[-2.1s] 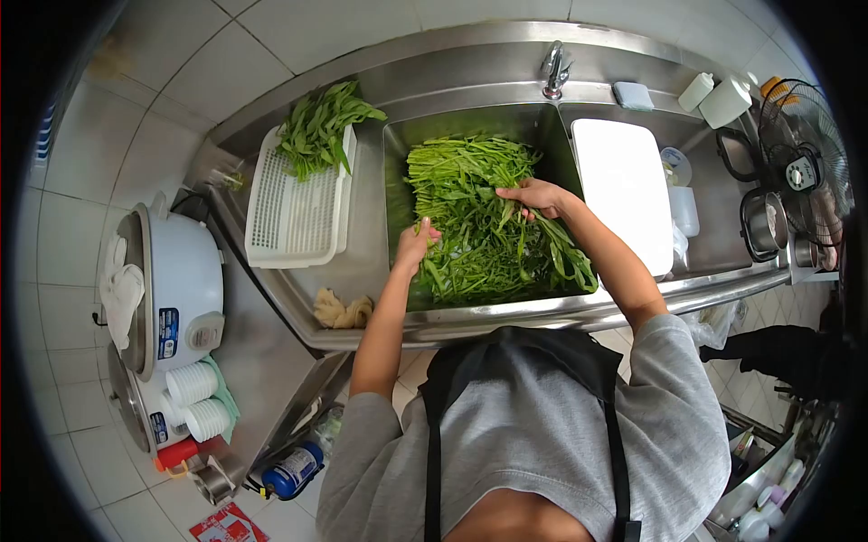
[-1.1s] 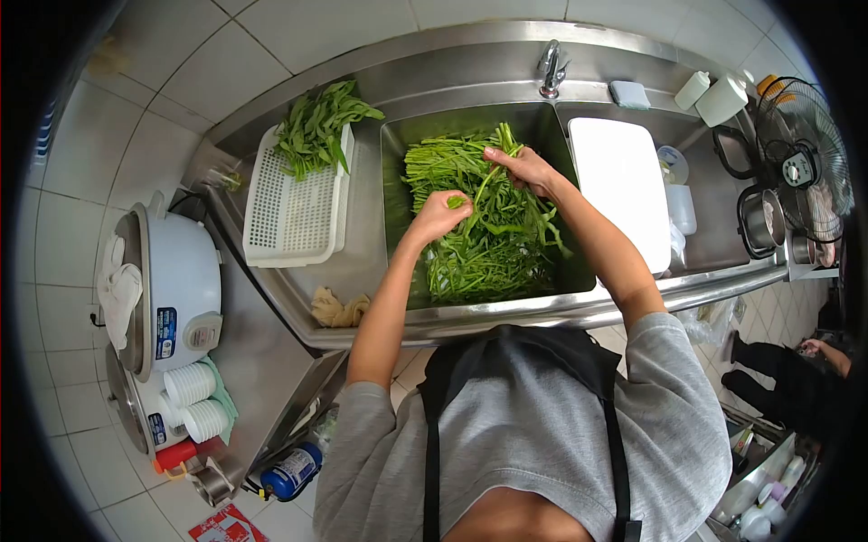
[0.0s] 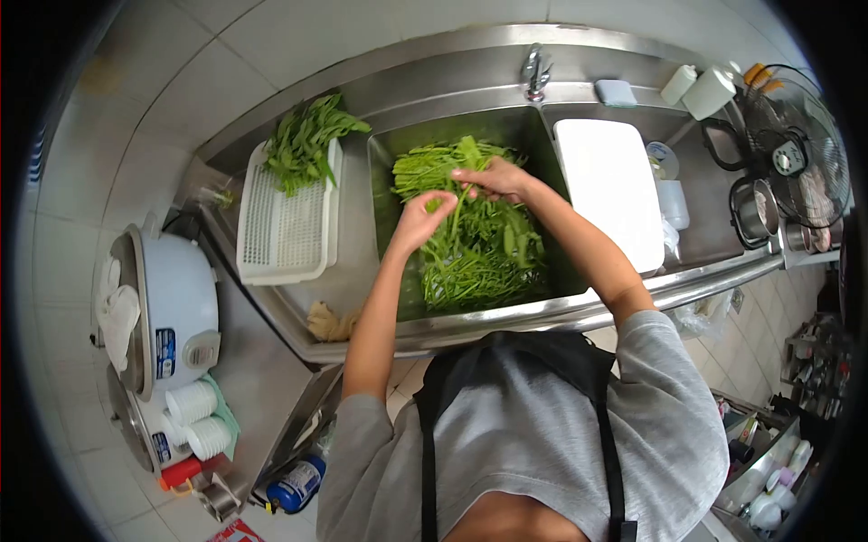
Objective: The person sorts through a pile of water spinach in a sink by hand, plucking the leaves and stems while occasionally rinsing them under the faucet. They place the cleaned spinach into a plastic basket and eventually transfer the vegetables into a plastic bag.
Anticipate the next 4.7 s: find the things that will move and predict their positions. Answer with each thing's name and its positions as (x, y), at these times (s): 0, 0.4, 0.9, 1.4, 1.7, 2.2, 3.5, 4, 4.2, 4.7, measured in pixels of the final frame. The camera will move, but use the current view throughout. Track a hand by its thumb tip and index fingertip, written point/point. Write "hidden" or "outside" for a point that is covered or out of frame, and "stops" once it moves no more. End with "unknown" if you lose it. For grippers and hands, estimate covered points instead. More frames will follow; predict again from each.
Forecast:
bunch of leafy water spinach tips: (445, 228) (434, 230) (485, 229) (465, 226) (449, 219) (458, 221) (461, 212) (454, 217) (450, 216) (413, 236)
bunch of water spinach stalks: (499, 201) (530, 202) (520, 180) (509, 188) (512, 188) (519, 181) (511, 178) (506, 177) (501, 174) (523, 188)
left hand: (452, 198)/(451, 200) (446, 202)/(436, 206) (498, 211)/(489, 210) (472, 205)/(465, 206) (454, 187)/(449, 187) (471, 194)/(461, 197) (479, 181)/(469, 181) (466, 190)/(471, 196) (454, 184)/(460, 190) (387, 186)/(398, 193)
right hand: (455, 174)/(470, 190) (491, 186)/(496, 197) (510, 136)/(488, 148) (492, 149)/(482, 167) (487, 155)/(491, 171) (482, 154)/(496, 164) (471, 150)/(486, 161) (467, 155)/(479, 163) (468, 153)/(479, 163) (493, 154)/(498, 163)

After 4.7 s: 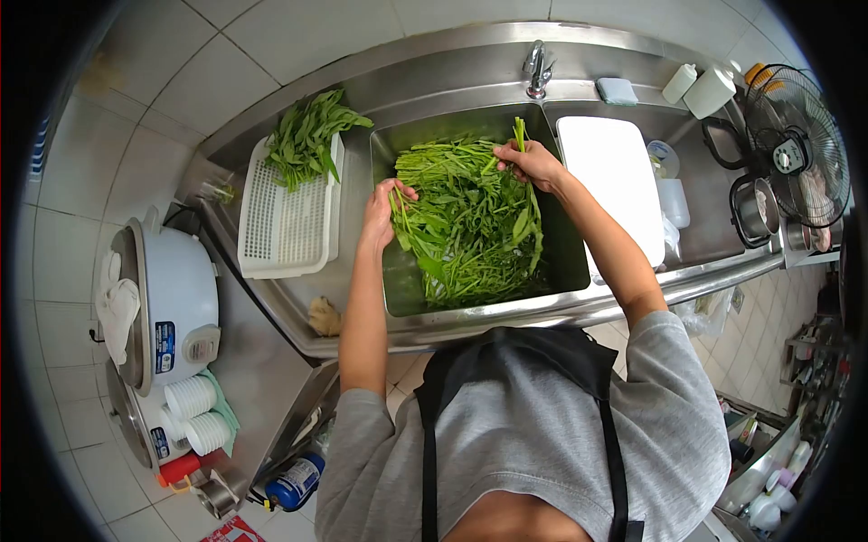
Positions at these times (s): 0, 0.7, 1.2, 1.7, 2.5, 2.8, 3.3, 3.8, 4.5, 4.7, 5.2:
bunch of leafy water spinach tips: (415, 230) (447, 217) (468, 237) (466, 229) (459, 222) (448, 221) (479, 229) (455, 231) (448, 228) (447, 226) (438, 210)
bunch of water spinach stalks: (525, 183) (494, 193) (499, 192) (502, 185) (492, 191) (496, 179) (510, 163) (494, 153) (485, 148) (494, 140) hidden
left hand: (390, 180)/(400, 187) (462, 191)/(459, 196) (483, 219)/(473, 218) (481, 205)/(475, 206) (470, 191)/(470, 200) (440, 182)/(445, 191) (491, 206)/(482, 202) (471, 198)/(473, 202) (454, 189)/(459, 200) (434, 185)/(440, 197) (420, 171)/(427, 178)
right hand: (495, 149)/(500, 157) (457, 175)/(468, 187) (482, 151)/(469, 175) (481, 145)/(475, 171) (461, 162)/(461, 186) (474, 145)/(461, 167) (499, 135)/(484, 153) (472, 144)/(479, 162) (468, 147)/(472, 162) (477, 137)/(480, 152) (517, 200)/(526, 204)

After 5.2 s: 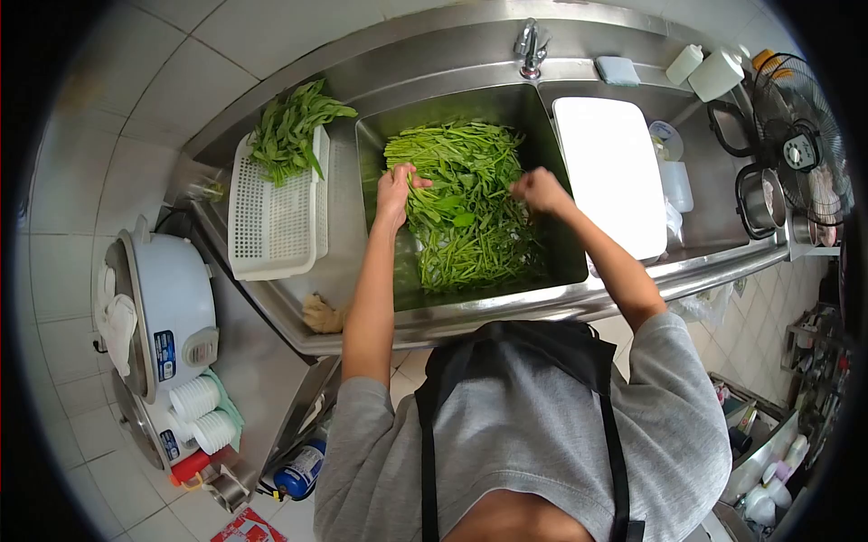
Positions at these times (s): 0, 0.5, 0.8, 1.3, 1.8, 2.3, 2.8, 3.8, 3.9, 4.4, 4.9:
bunch of leafy water spinach tips: (427, 203) (509, 141) (527, 110) (518, 104) (501, 125) (478, 116) (502, 146) (506, 149) (493, 137) (315, 135) (264, 158)
left hand: (406, 163)/(414, 170) (514, 115)/(516, 111) (530, 84)/(532, 83) (519, 65)/(516, 69) (505, 75)/(498, 78) (440, 100)/(442, 117) (471, 123)/(472, 130) (516, 127)/(505, 131) (497, 116)/(488, 121) (306, 128)/(322, 125) (254, 214)/(258, 210)
right hand: (511, 189)/(520, 193) (564, 51)/(558, 34) (567, 50)/(554, 31) (548, 80)/(545, 73) (500, 105)/(492, 104) (490, 80)/(497, 79) (506, 110)/(509, 109) (537, 40)/(528, 49) (543, 60)/(541, 42) (351, 127)/(322, 115) (246, 152)/(231, 173)

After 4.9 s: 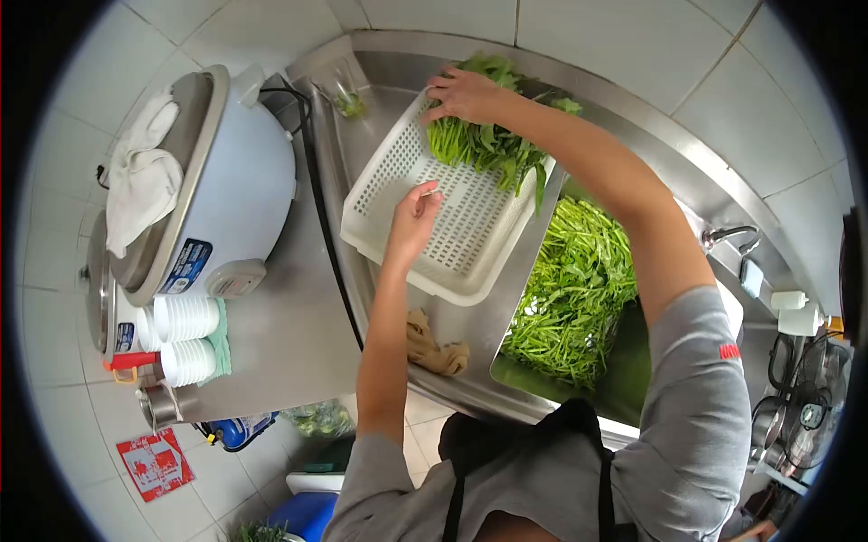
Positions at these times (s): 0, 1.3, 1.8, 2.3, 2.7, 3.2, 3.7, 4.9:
bundle of loose water spinach stems: (556, 346) (565, 354) (559, 355) (555, 352) (553, 355) (573, 346) (687, 379) (722, 482)
left hand: (439, 194)/(435, 185) (543, 320)/(529, 322) (554, 360)/(529, 344) (562, 333)/(539, 320) (544, 375)/(539, 358) (576, 350)/(558, 343) (679, 389)/(679, 377) (718, 495)/(731, 482)
right hand: (459, 107)/(423, 113) (533, 359)/(532, 347) (580, 351)/(595, 356) (580, 341)/(597, 334) (562, 380)/(574, 360) (583, 362)/(585, 355) (682, 415)/(697, 395) (711, 494)/(718, 487)

